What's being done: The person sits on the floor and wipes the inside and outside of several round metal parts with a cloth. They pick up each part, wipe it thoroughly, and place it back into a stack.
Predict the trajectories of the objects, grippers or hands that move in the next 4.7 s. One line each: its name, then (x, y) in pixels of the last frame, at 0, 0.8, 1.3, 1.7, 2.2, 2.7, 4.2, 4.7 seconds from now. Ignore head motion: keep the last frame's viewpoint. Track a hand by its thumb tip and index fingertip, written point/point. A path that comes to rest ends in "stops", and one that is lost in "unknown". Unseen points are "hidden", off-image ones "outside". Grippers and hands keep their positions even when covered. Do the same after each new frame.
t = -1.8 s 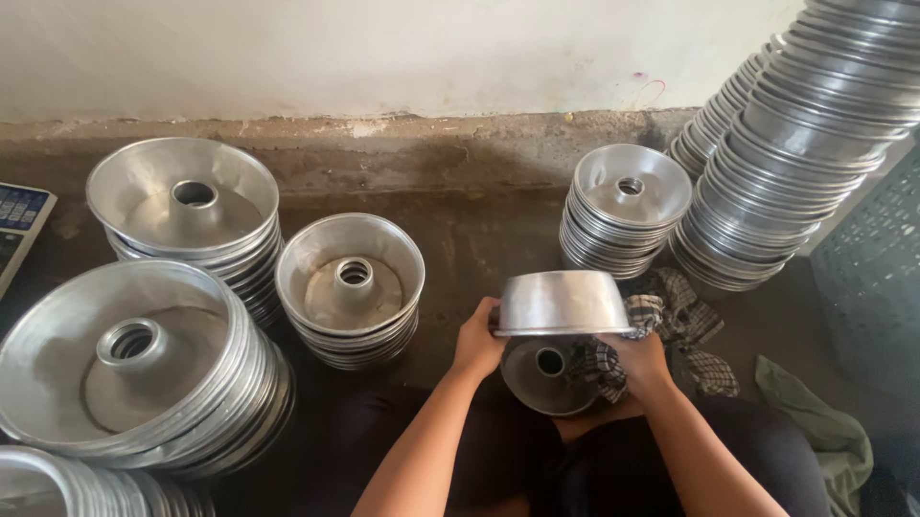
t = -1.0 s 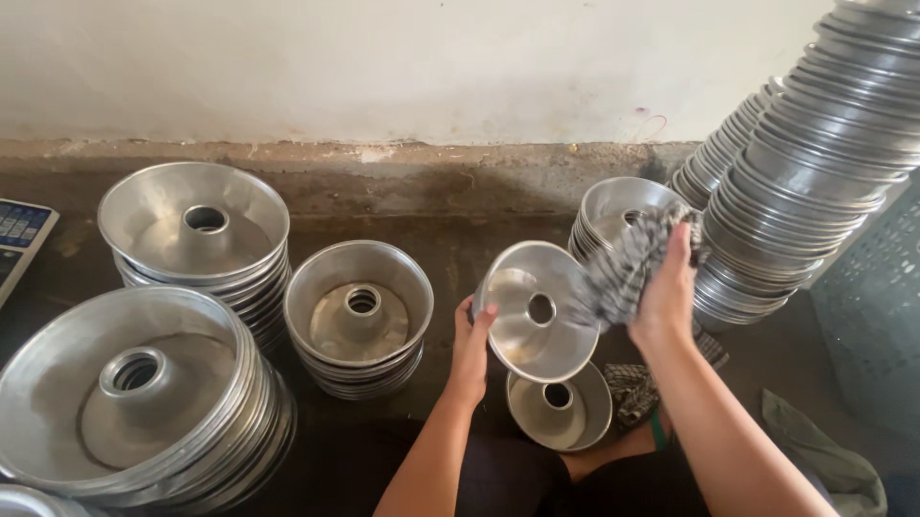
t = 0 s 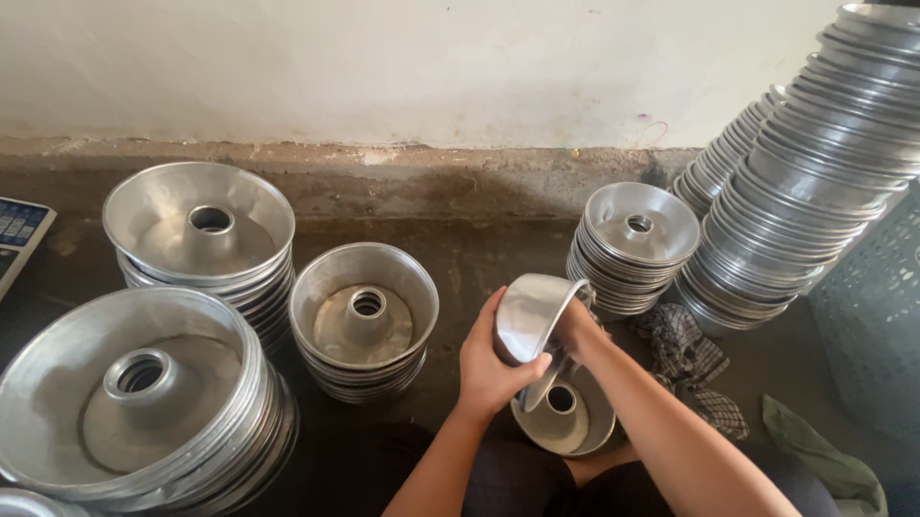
aluminum ring cake pan: (538, 330) (561, 322) (567, 373) (551, 356) (568, 331) (551, 358) (540, 343) (490, 301)
black-and-white checkered cloth: (575, 323) (508, 313) (585, 326) (583, 332) (549, 314) (580, 351) (572, 279) (560, 349)
left hand: (540, 353)/(500, 293) (500, 327)/(490, 288) (517, 337)/(526, 309) (516, 342)/(514, 297) (512, 340)/(504, 289) (495, 310)/(500, 300) (513, 327)/(523, 341) (461, 317)/(480, 305)
right hand: (534, 298)/(525, 303) (529, 280)/(490, 294) (600, 355)/(594, 345) (558, 357)/(555, 343) (535, 301)/(509, 303) (569, 396)/(562, 358) (581, 255)/(566, 277) (515, 380)/(522, 356)

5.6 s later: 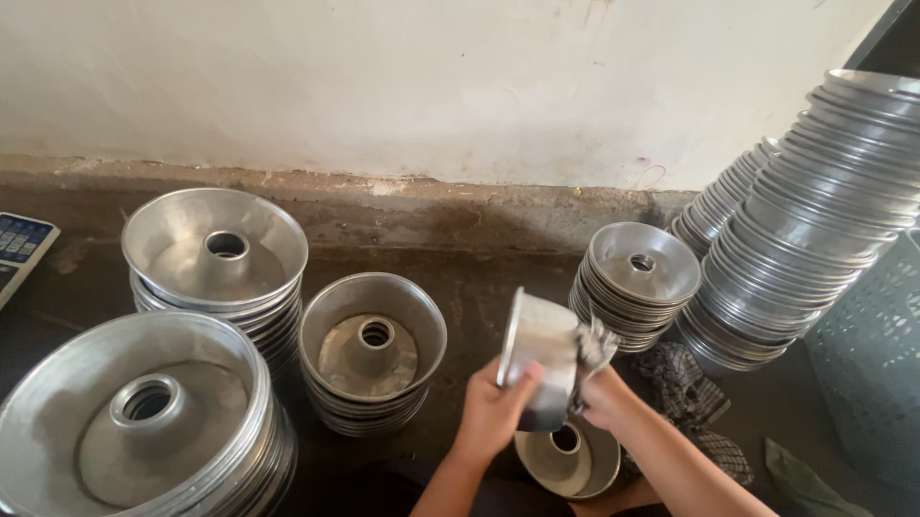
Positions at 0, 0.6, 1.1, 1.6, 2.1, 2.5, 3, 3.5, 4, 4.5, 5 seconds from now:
aluminum ring cake pan: (542, 359) (538, 350) (405, 294) (368, 304) stops
aluminum ring cake pan: (644, 264) (644, 264) (644, 264) (644, 264) (644, 264) (643, 264) (586, 267) (582, 285) (583, 295) (577, 296) (588, 300)
black-and-white checkered cloth: (594, 353) (648, 344) (518, 322) (505, 328) (692, 342) (665, 349) (623, 338) (636, 346) (653, 330) (645, 323) (641, 329)
short stack of aluminum ring pans: (631, 303) (631, 303) (631, 303) (631, 303) (631, 303) (627, 299) (577, 293) (570, 316) (572, 326) (566, 329) (582, 331)
left hand: (536, 369)/(544, 365) (582, 429)/(564, 407) (457, 348)/(442, 331) (424, 321)/(426, 319) (472, 372)/(478, 384) (416, 359)/(416, 355) (396, 321)/(397, 323) (429, 324)/(428, 325) (464, 329)/(452, 319) (503, 332)/(491, 316) (523, 298)/(503, 290)
right hand: (565, 351)/(550, 359) (607, 348)/(645, 380) (491, 312)/(497, 306) (497, 313)/(496, 305) (658, 293)/(678, 313) (656, 297)/(661, 309) (609, 299)/(611, 306) (618, 311)/(629, 313) (627, 312)/(652, 307) (623, 307)/(651, 308) (609, 331)/(633, 357)

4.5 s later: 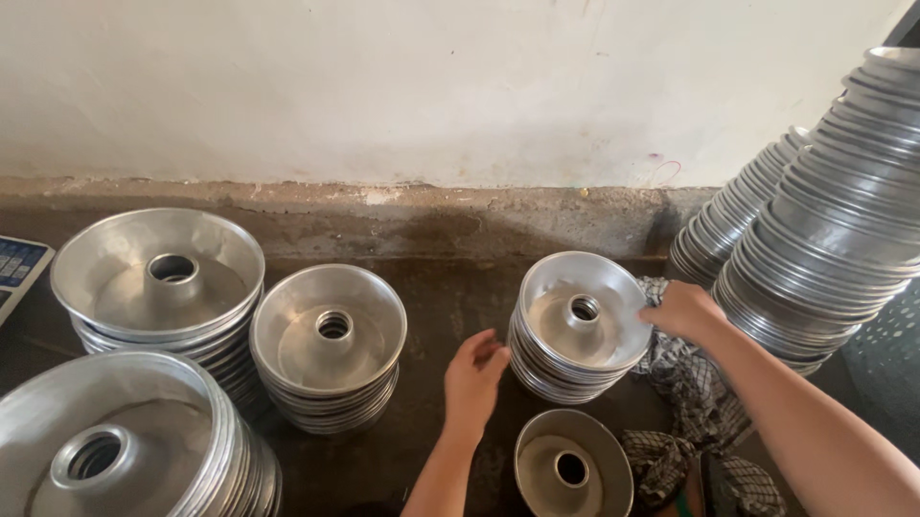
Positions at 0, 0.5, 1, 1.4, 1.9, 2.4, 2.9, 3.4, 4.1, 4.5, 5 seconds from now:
aluminum ring cake pan: (585, 310) (597, 318) (592, 319) (586, 320) (591, 312) (615, 317) (620, 320) (649, 329) (648, 327) (648, 327) (659, 330)
black-and-white checkered cloth: (664, 333) (658, 341) (647, 333) (636, 296) (621, 289) (554, 309) (574, 314) (599, 312) (594, 326) (595, 327) (609, 318)
short stack of aluminum ring pans: (572, 349) (583, 354) (583, 358) (579, 359) (577, 357) (595, 368) (603, 373) (626, 380) (623, 380) (623, 380) (631, 378)
left hand: (506, 350)/(493, 331) (528, 311)/(506, 302) (497, 311)/(489, 308) (513, 267)/(505, 259) (513, 277)/(508, 276) (536, 342)/(522, 314) (557, 344)/(536, 312) (568, 339)/(552, 306) (590, 360)/(562, 321) (579, 364)/(554, 318) (598, 339)/(572, 305)
right hand: (638, 317)/(670, 317) (623, 344)/(650, 371) (613, 342)/(637, 353) (623, 314)/(634, 307) (591, 305)/(625, 317) (559, 356)/(569, 346) (578, 364)/(597, 346) (587, 361)/(608, 351) (617, 378)/(621, 361) (613, 383)/(617, 367) (612, 375)/(621, 360)

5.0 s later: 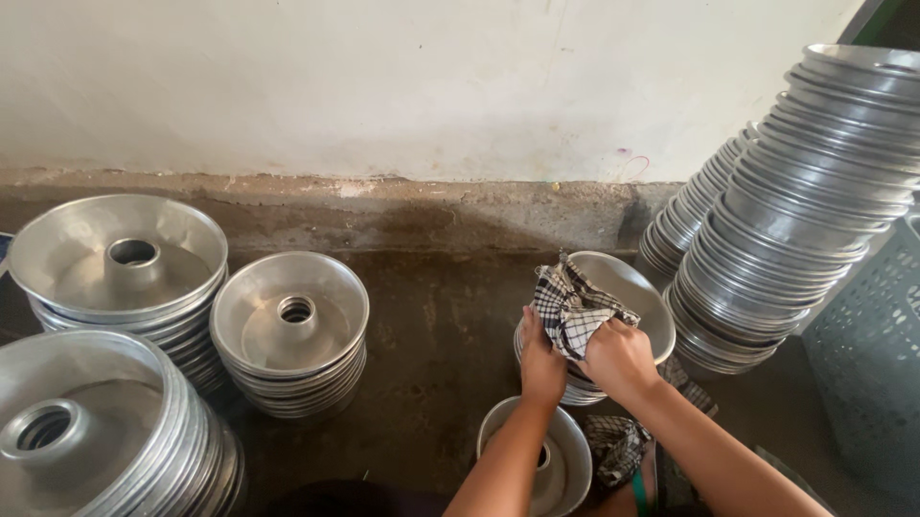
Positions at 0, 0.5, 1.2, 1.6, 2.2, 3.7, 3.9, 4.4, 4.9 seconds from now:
black-and-white checkered cloth: (578, 306) (575, 330) (601, 341) (607, 346) (601, 329) (663, 305) (667, 308) (625, 288) (630, 289)
short stack of aluminum ring pans: (591, 360) (588, 361) (596, 366) (595, 364) (602, 360) (613, 362) stops
left hand: (565, 325)/(540, 293) (545, 341)/(523, 292) (552, 331)/(542, 302) (597, 380)/(529, 307) (600, 374)/(541, 306) (630, 358)/(548, 270) (622, 358)/(544, 274) (598, 379)/(535, 300) (611, 384)/(539, 300)
right hand: (580, 361)/(589, 346) (623, 373)/(624, 359) (659, 372)/(646, 358) (663, 366)/(656, 358) (651, 350)/(635, 319) (665, 299)/(681, 288) (658, 306)/(672, 284) (636, 278)/(631, 255) (648, 273)/(645, 260)

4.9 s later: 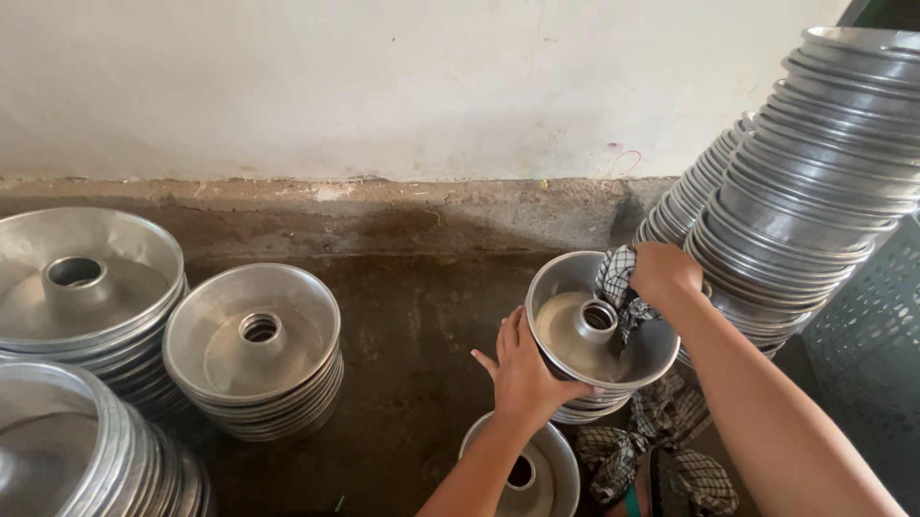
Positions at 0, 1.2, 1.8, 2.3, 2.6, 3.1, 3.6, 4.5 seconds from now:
aluminum ring cake pan: (601, 320) (534, 329) (480, 379) (494, 400) (497, 405) (513, 414) (485, 396) (451, 393)
black-and-white checkered cloth: (622, 290) (607, 300) (677, 363) (675, 365) (671, 368) (660, 369) (482, 359) (476, 403)
left hand: (601, 395)/(526, 306) (456, 362)/(456, 305) (468, 464)/(421, 353) (479, 486)/(438, 370) (480, 491)/(441, 374) (489, 453)/(450, 372) (447, 412)/(421, 364) (404, 409)/(389, 356)
right hand: (641, 273)/(639, 259) (617, 282)/(613, 257) (705, 331)/(692, 313) (710, 344)/(693, 324) (703, 349)/(687, 329) (693, 334)/(685, 330) (459, 420)/(451, 389) (469, 413)/(475, 415)

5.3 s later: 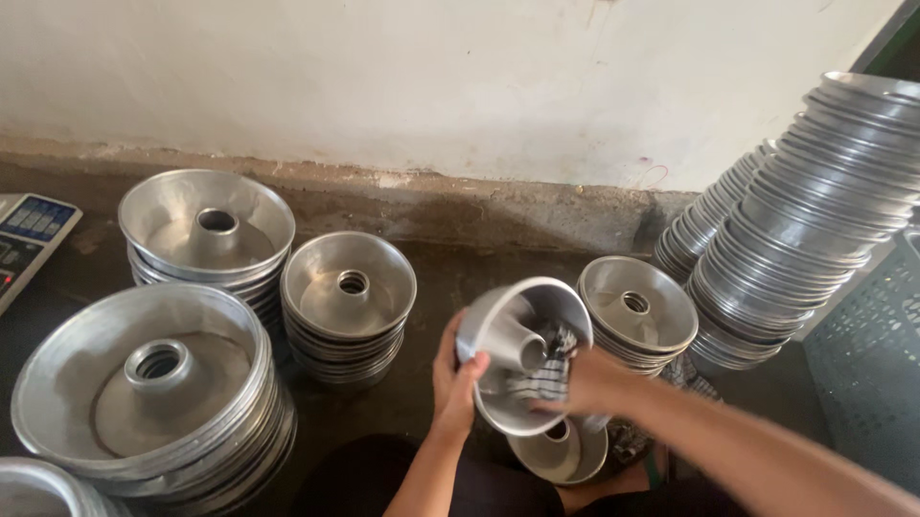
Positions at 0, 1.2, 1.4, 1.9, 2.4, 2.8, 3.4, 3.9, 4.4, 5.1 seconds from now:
aluminum ring cake pan: (526, 353) (527, 345) (527, 351) (537, 376) (511, 344) (541, 361) (558, 376) (492, 333) (535, 367) (501, 352)
black-and-white checkered cloth: (543, 368) (498, 388) (534, 383) (545, 342) (520, 395) (503, 369) (613, 295) (500, 360) (567, 314) (541, 346)
left hand: (482, 355)/(474, 314) (468, 359)/(463, 308) (481, 355)/(473, 306) (492, 364)/(492, 319) (472, 357)/(458, 307) (471, 357)/(478, 314) (487, 330)/(498, 352) (456, 340)/(482, 329) (521, 368)/(524, 371) (478, 344)/(492, 344)
right hand: (538, 405)/(542, 394) (478, 348)/(483, 352) (527, 413)/(515, 387) (552, 332)/(539, 330) (477, 374)/(494, 399) (459, 363)/(468, 352) (564, 310)/(574, 301) (476, 376)/(480, 328) (554, 282)/(536, 286) (537, 330)/(529, 334)

